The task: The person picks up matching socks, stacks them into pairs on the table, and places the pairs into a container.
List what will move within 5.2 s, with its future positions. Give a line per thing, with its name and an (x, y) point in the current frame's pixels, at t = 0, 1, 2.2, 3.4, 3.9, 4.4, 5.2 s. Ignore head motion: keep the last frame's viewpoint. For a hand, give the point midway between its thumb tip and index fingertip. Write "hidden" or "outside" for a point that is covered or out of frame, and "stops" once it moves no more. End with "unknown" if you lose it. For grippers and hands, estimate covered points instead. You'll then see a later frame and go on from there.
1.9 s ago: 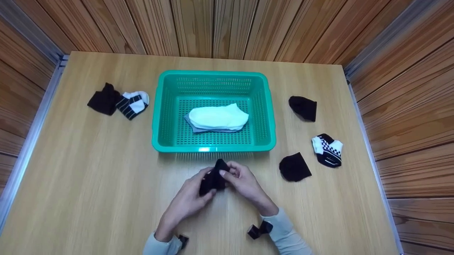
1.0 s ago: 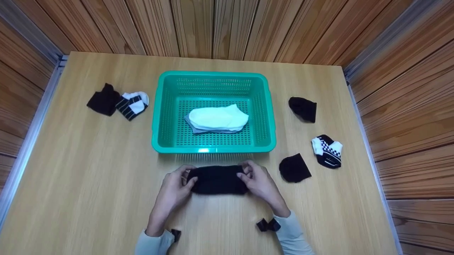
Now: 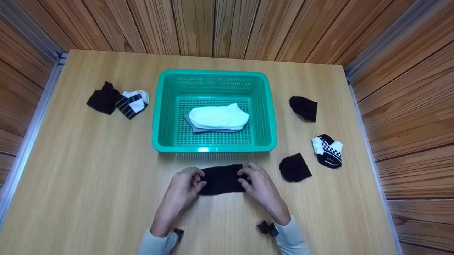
black ankle sock: (294, 168) (294, 168) (290, 166) (292, 165) (295, 164) (291, 166) (279, 169)
left hand: (207, 181) (206, 182) (193, 155) (172, 107) (171, 103) stops
right hand: (243, 178) (244, 177) (288, 164) (296, 165) (299, 164) (297, 164) (284, 164)

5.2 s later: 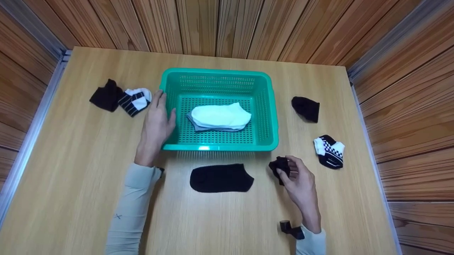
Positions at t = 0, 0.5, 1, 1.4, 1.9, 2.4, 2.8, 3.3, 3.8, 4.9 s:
black ankle sock: (280, 169) (270, 169) (257, 171) (239, 176) (231, 180) (229, 177) (223, 179) stops
left hand: (174, 100) (179, 107) (222, 165) (237, 175) (238, 180) (224, 176) (209, 174) (201, 176) (212, 188) (206, 176)
right hand: (286, 164) (276, 165) (260, 168) (244, 172) (237, 176) (246, 171) (253, 172) (250, 174) (239, 186) (243, 174)

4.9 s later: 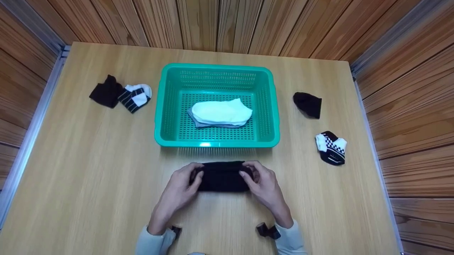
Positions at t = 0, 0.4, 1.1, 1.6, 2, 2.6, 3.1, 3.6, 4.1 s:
black ankle sock: (221, 177) (218, 177) (212, 184) (227, 184) (226, 182) (223, 179) stops
left hand: (207, 172) (203, 172) (217, 174) (226, 173) (221, 168) (213, 174) (201, 174) (201, 173) (201, 170)
right hand: (244, 170) (242, 171) (225, 180) (224, 174) (229, 176) (241, 172) (245, 174) (247, 171) (249, 170)

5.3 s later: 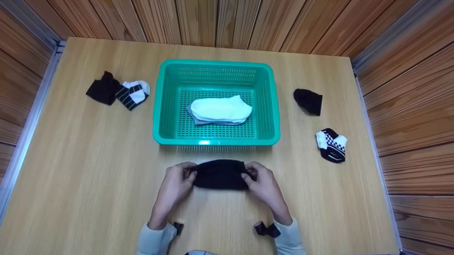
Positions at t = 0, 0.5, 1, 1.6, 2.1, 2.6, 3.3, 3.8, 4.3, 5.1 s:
black ankle sock: (220, 163) (221, 161) (223, 152) (225, 127) (227, 105) hidden hidden hidden hidden hidden
black ankle sock: (220, 176) (221, 174) (223, 166) (225, 141) (227, 118) (225, 105) (220, 107) stops
left hand: (200, 171) (200, 170) (200, 162) (201, 136) (204, 112) (204, 98) (202, 103) (200, 106) (199, 101) (196, 88)
right hand: (246, 173) (248, 172) (253, 164) (257, 139) (257, 113) (252, 103) (247, 104) (245, 105) (244, 104) (259, 94)

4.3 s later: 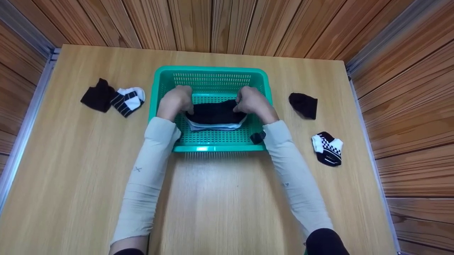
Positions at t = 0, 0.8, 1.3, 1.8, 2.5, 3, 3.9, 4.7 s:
black ankle sock: (98, 96) (98, 96) (98, 96) (98, 96) (103, 95) (101, 95) (100, 98) (109, 89)
left hand: (195, 107) (191, 94) (164, 77) (130, 72) (103, 86) (102, 93) (100, 97) (107, 86)
right hand: (239, 109) (254, 99) (262, 97) (265, 99) stops

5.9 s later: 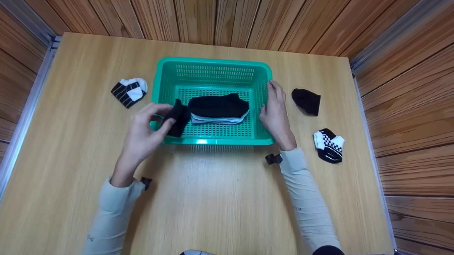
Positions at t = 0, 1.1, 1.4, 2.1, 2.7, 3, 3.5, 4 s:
black ankle sock: (177, 118) (220, 167) (222, 175) (220, 174) (220, 179) (222, 180) (219, 177) (217, 177)
left hand: (177, 115) (218, 163) (224, 172) (210, 164) (201, 166) (204, 166) (203, 168) (197, 169)
right hand: (269, 94) (247, 135) (225, 173) (242, 171) (245, 175) (248, 168) (247, 177) (244, 179)

